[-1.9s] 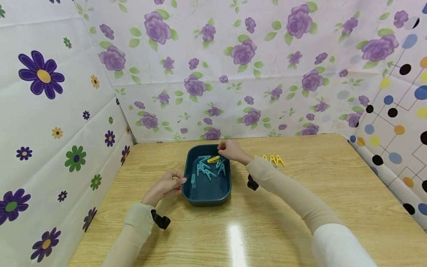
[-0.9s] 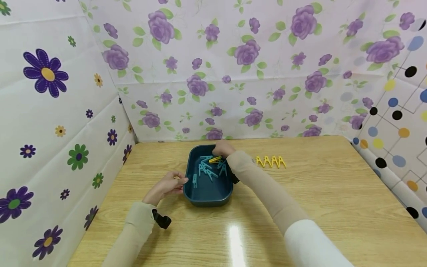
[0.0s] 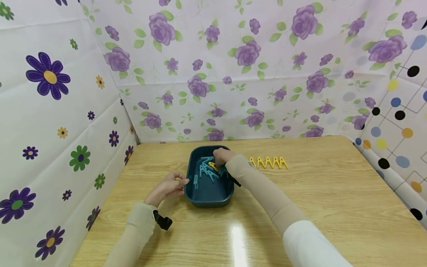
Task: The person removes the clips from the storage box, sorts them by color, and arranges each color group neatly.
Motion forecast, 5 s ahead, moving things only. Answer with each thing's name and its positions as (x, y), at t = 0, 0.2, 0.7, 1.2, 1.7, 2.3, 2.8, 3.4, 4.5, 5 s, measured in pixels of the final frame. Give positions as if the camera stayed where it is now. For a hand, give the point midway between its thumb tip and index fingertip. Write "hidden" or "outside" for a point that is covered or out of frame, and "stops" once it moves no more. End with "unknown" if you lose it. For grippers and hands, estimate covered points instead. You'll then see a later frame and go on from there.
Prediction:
yellow clothespin: (213, 166) (212, 164) (210, 161) (211, 155) (214, 152) (219, 150) (229, 146) (243, 145) (256, 153) (264, 153)
right hand: (214, 165) (212, 166) (212, 163) (213, 160) (213, 155) (217, 153) (227, 148) (240, 148) (254, 156) (262, 155)

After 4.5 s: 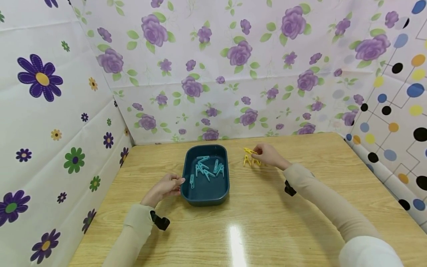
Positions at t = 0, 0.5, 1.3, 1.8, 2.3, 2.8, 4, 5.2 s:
yellow clothespin: (250, 151) (258, 151) (270, 149) (277, 148) (286, 152) (285, 158) stops
right hand: (249, 154) (257, 153) (267, 151) (275, 150) (283, 157) (283, 161) (280, 154) (231, 155)

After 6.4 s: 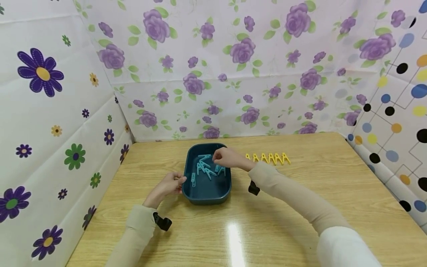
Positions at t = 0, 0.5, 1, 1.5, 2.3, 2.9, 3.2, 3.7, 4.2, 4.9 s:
teal clothespin: (209, 172) (209, 172) (209, 172) (206, 169) (207, 160) (217, 153) (223, 150) (237, 153) (242, 162) (243, 171)
right hand: (211, 161) (201, 165) (206, 168) (206, 174) (206, 162) (215, 154) (221, 152) (233, 155) (240, 165) (241, 173)

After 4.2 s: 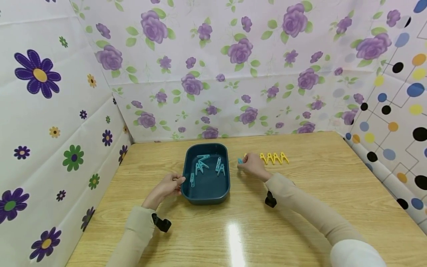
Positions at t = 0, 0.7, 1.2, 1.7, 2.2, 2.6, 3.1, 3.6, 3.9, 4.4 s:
teal clothespin: (240, 162) (241, 170) (241, 172) stops
right hand: (238, 165) (240, 173) (240, 173) (244, 165) (235, 161) (229, 157) (218, 155) (209, 154) (204, 155) (194, 162)

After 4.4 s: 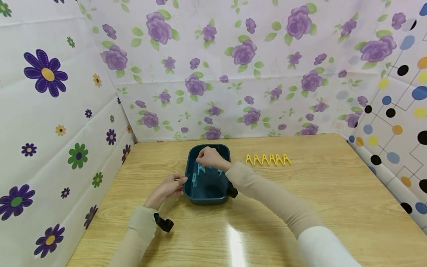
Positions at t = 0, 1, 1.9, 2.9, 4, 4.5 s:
teal clothespin: (194, 179) (197, 178) (198, 180) (218, 164) (257, 172) (257, 174)
right hand: (197, 162) (197, 180) (200, 182) (217, 167) (255, 176) (255, 179)

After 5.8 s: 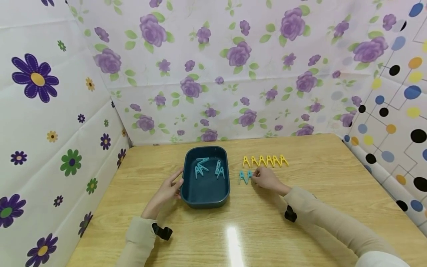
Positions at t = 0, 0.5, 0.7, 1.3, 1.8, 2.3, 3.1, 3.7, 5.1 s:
teal clothespin: (218, 166) (218, 166) (218, 166) (218, 166) (218, 166) (218, 166) (218, 166) (218, 166) (205, 166)
right hand: (249, 176) (250, 169) (245, 166) (236, 164) (226, 159) (220, 158) (214, 156) (214, 160) (206, 164)

